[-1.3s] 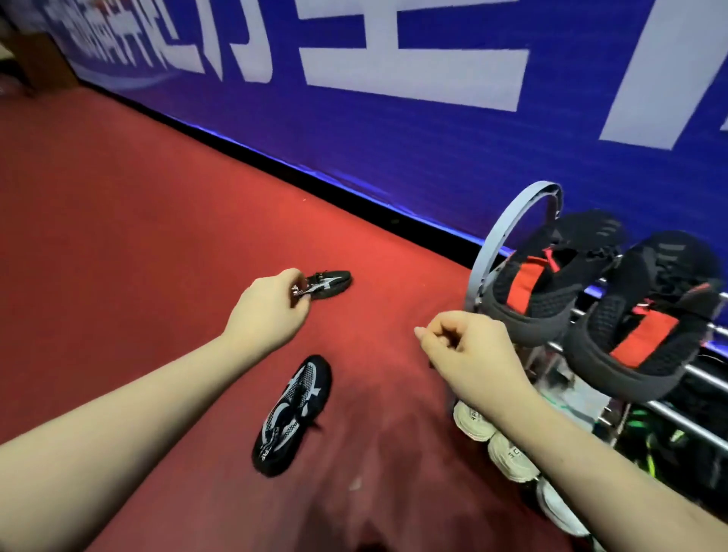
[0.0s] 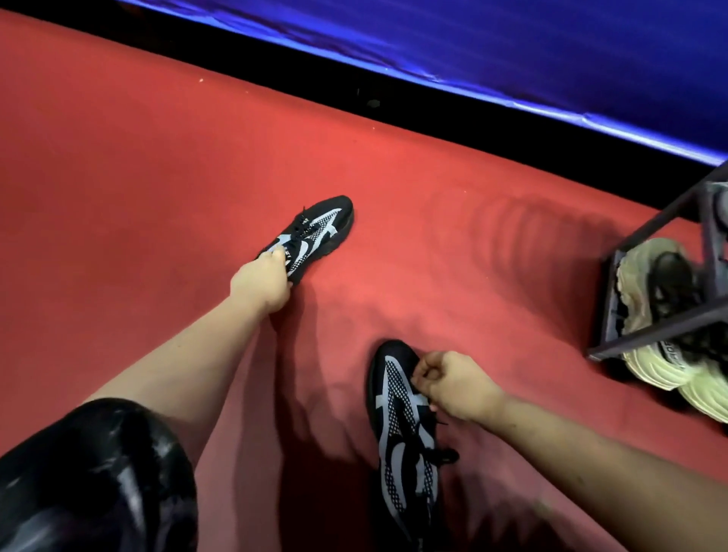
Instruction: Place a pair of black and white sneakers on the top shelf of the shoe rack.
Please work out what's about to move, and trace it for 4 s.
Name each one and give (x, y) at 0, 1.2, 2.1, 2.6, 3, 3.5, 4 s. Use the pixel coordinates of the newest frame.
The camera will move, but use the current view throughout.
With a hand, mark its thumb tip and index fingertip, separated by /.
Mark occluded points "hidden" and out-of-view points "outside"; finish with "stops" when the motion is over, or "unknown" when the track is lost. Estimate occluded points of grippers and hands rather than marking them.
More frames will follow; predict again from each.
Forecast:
black and white sneaker: (305, 240) (337, 408) hidden outside outside outside outside
black and white sneaker: (404, 442) (413, 444) outside outside outside outside outside
left hand: (285, 282)/(277, 261) (310, 406)/(300, 423) unknown
right hand: (416, 382)/(416, 386) (438, 441)/(451, 450) outside unknown

